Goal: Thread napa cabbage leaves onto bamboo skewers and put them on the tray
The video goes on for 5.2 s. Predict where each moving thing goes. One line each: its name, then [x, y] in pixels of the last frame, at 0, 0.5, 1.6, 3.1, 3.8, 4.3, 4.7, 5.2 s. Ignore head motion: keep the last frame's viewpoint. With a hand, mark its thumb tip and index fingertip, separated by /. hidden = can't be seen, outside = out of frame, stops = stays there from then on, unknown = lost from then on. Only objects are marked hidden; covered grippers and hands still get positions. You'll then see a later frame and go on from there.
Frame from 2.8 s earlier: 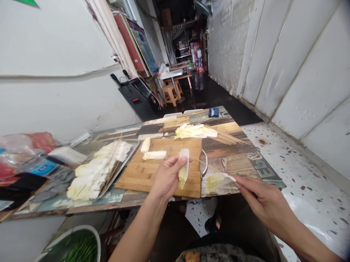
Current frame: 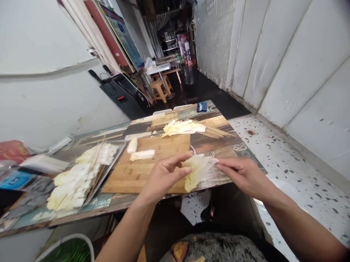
bamboo skewer with cabbage leaves: [206, 168] [236, 151] [205, 165] [199, 172] [203, 176] [203, 177] [203, 178] [193, 180]
small napa cabbage leaf: [192, 168] [228, 146] [198, 161] [192, 169] [195, 172] [195, 173] [195, 174] [187, 177]
long napa cabbage leaf: hidden hidden [167, 151] [162, 166] [166, 165] [167, 165] [169, 168] [176, 172]
left hand: [190, 167]/[190, 155] [184, 129]/[185, 127] [163, 136]/[159, 136] [166, 154]/[167, 153] [171, 160]/[172, 159] [171, 162]/[172, 162] [173, 165]/[173, 168] [181, 172]/[181, 167]
right hand: [219, 164]/[207, 162] [254, 159]/[247, 152] [223, 166]/[215, 165] [214, 170]/[207, 168] [217, 171]/[207, 169] [219, 171]/[209, 170] [217, 171]/[209, 171] [205, 174]/[195, 174]

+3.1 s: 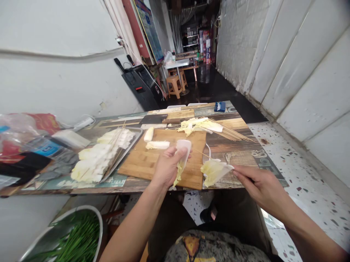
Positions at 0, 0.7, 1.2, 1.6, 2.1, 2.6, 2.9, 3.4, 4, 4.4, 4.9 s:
bamboo skewer with cabbage leaves: [218, 171] [222, 176] [223, 177] [222, 178] [214, 178] [226, 163] [226, 162] [193, 150] [197, 153] stops
small napa cabbage leaf: [211, 167] [213, 171] [214, 171] [213, 172] [207, 173] [197, 162] [193, 157] [188, 150] hidden hidden hidden
long napa cabbage leaf: [182, 159] [186, 158] [187, 158] [189, 161] [196, 167] [210, 152] [208, 153] [185, 142] [188, 142] stops
left hand: [189, 147]/[187, 147] [192, 154]/[192, 154] [192, 156]/[191, 156] [194, 160]/[193, 162] [202, 168]/[201, 163] [209, 162]/[206, 152] [207, 159]/[201, 140] [175, 172]/[183, 158] [194, 176]/[192, 157] stops
right hand: [236, 172]/[226, 169] [239, 174]/[227, 170] [241, 174]/[229, 171] [239, 173]/[228, 172] [228, 174]/[215, 172] [243, 163]/[232, 159] [242, 160]/[232, 160] [202, 163]/[196, 159] [205, 173]/[199, 163] [205, 173]/[198, 163] [207, 174]/[199, 167]

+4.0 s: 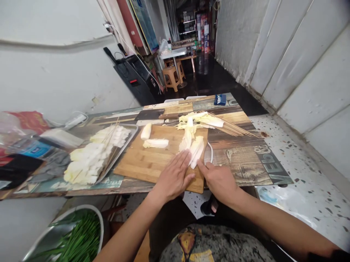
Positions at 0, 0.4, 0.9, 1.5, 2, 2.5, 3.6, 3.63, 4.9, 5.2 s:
bamboo skewer with cabbage leaves: [197, 151] [198, 152] [198, 153] [198, 149] [201, 154] [201, 153] [254, 154] [251, 156] [233, 183] [233, 182]
small napa cabbage leaf: hidden hidden hidden hidden hidden [193, 150] [243, 143] [241, 146] [218, 171] [219, 170]
long napa cabbage leaf: [187, 140] [187, 141] [188, 140] [188, 139] [190, 141] [187, 142] [232, 135] [229, 137] [203, 162] [204, 161]
pale napa cabbage leaf: hidden hidden hidden hidden hidden hidden [192, 116] [193, 117] [189, 148] [191, 148]
left hand: [194, 175]/[192, 155] [194, 174]/[193, 155] [194, 175]/[194, 156] [200, 181]/[202, 159] [197, 178]/[200, 158] [179, 160]/[184, 144] [200, 111]/[194, 112] [200, 113]/[195, 114] [196, 146]/[195, 146] [196, 146]/[197, 146]
right hand: [206, 172]/[199, 161] [206, 172]/[198, 161] [207, 172]/[199, 165] [210, 169]/[200, 161] [210, 174]/[201, 165] [212, 170]/[205, 164] [286, 168]/[275, 161] [283, 170]/[273, 162] [272, 195]/[255, 187] [272, 194]/[257, 186]

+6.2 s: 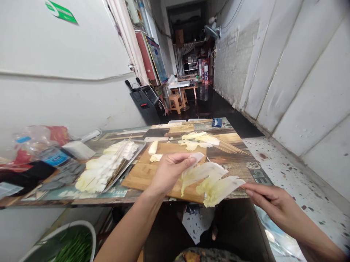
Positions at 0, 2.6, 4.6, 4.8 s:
bamboo skewer with cabbage leaves: [223, 188] [119, 135] [111, 159] [111, 159]
long napa cabbage leaf: [200, 173] [120, 130] hidden hidden
pale napa cabbage leaf: [194, 159] [113, 129] hidden hidden
left hand: [197, 159]/[199, 157] [134, 227]/[138, 210] [194, 136]/[196, 134] [200, 134]/[199, 131]
right hand: [248, 192]/[236, 188] [138, 128]/[142, 130] [225, 145]/[228, 142] [225, 144]/[228, 141]

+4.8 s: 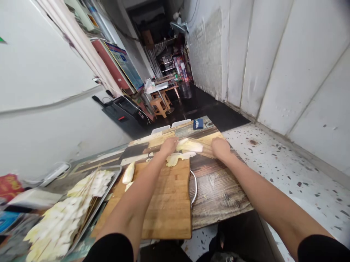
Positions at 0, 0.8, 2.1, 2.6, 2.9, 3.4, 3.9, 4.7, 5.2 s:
thin bamboo skewer: hidden [188, 134] [173, 160] stops
yellow-tipped napa cabbage leaf: hidden [155, 157] [158, 176] stops
left hand: [181, 142]/[180, 139] [160, 154]/[161, 148] [157, 160]/[157, 161] [161, 162]/[161, 163] [161, 162]/[161, 162] [161, 162]/[161, 162] [159, 162]/[161, 163] [160, 164]/[162, 164] [160, 165]/[164, 165]
right hand: [210, 147]/[212, 142] [203, 144]/[199, 140] [188, 166]/[180, 160] [191, 165]/[181, 161] stops

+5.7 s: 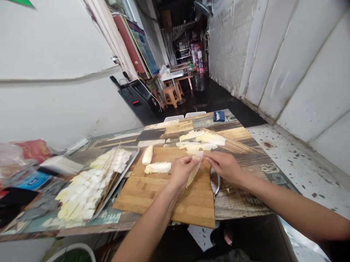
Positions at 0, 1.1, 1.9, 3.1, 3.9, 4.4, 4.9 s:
thin bamboo skewer: [196, 153] [217, 126] [197, 145] [200, 144] [203, 145] [212, 155] outside
yellow-tipped napa cabbage leaf: [195, 167] [211, 130] [199, 159] [202, 160] [202, 161] [207, 160] outside
narrow napa cabbage leaf: hidden [186, 144] [182, 154] [185, 157] [192, 160] [200, 158] outside
left hand: [203, 158]/[201, 159] [185, 130]/[187, 134] [184, 141]/[183, 141] [190, 144]/[189, 145] [200, 149]/[200, 148] [203, 159]/[207, 156] outside
right hand: [208, 159]/[201, 158] [234, 136]/[228, 137] [218, 151]/[211, 150] [220, 151]/[214, 151] [220, 151]/[212, 151] [222, 156]/[213, 157] outside

